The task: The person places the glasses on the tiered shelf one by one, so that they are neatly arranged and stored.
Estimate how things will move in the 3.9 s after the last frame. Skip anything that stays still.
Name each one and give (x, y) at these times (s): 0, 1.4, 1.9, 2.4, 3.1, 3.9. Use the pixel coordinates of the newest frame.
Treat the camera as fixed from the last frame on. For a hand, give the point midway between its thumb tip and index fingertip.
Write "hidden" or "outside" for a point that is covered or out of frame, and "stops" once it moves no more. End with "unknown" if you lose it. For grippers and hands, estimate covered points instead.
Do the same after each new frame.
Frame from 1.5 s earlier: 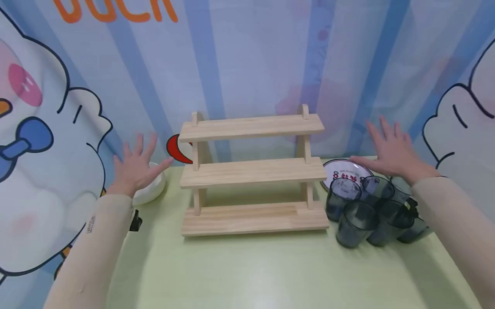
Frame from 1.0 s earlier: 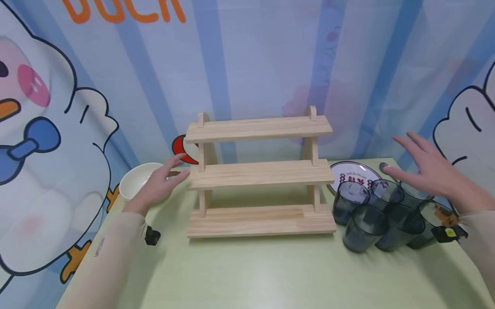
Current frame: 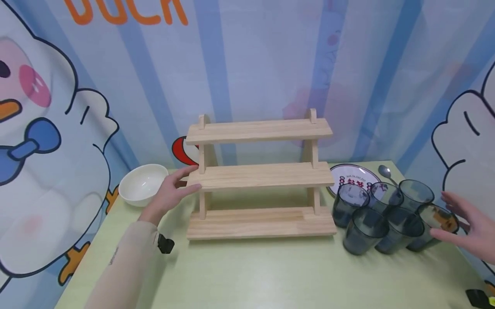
smoky blue glass tumbler: (432, 227) (439, 231) hidden hidden (353, 147) (282, 128)
right hand: (419, 202) (426, 214) unknown

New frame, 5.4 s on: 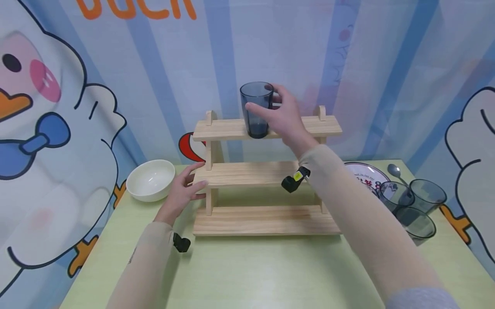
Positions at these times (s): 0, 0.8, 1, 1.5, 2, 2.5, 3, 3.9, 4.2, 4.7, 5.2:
smoky blue glass tumbler: (257, 109) (244, 106) stops
right hand: (257, 98) (247, 100) (246, 100) (252, 106) (275, 116) (312, 124) (352, 144) (399, 196) (399, 206) (395, 214) (391, 217)

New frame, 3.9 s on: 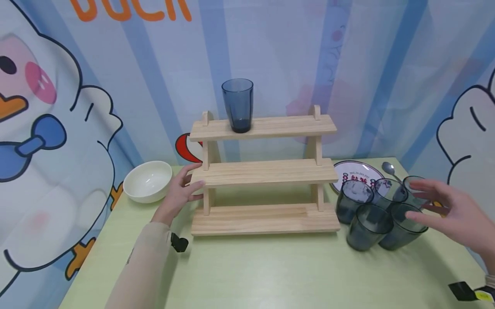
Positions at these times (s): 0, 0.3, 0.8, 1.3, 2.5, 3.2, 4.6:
smoky blue glass tumbler: (402, 227) (402, 227) (403, 226) (401, 226) (423, 232) (423, 206) (322, 128)
right hand: (392, 193) (393, 203) (389, 211) (386, 214) (410, 218) (412, 194) (318, 120)

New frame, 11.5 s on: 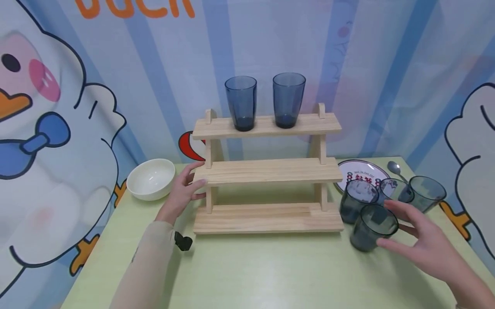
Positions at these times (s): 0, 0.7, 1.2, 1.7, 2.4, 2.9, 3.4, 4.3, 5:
smoky gray glass tumbler: (373, 227) (373, 227) (373, 227) (374, 227) (375, 232) (377, 233) (371, 227) (320, 197) (286, 171)
right hand: (368, 213) (369, 212) (363, 213) (362, 215) (363, 217) (364, 217) (359, 211) (312, 184) (279, 158)

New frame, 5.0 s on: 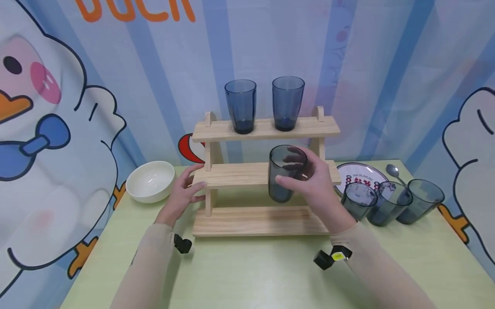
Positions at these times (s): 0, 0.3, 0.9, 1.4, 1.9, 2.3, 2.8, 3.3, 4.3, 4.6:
smoky gray glass tumbler: (285, 173) (270, 165) (252, 157) (248, 157) (244, 156) stops
right hand: (279, 161) (264, 153) (248, 145) (244, 146) (241, 146) (242, 145) (249, 150) (266, 162) (336, 178) (366, 177)

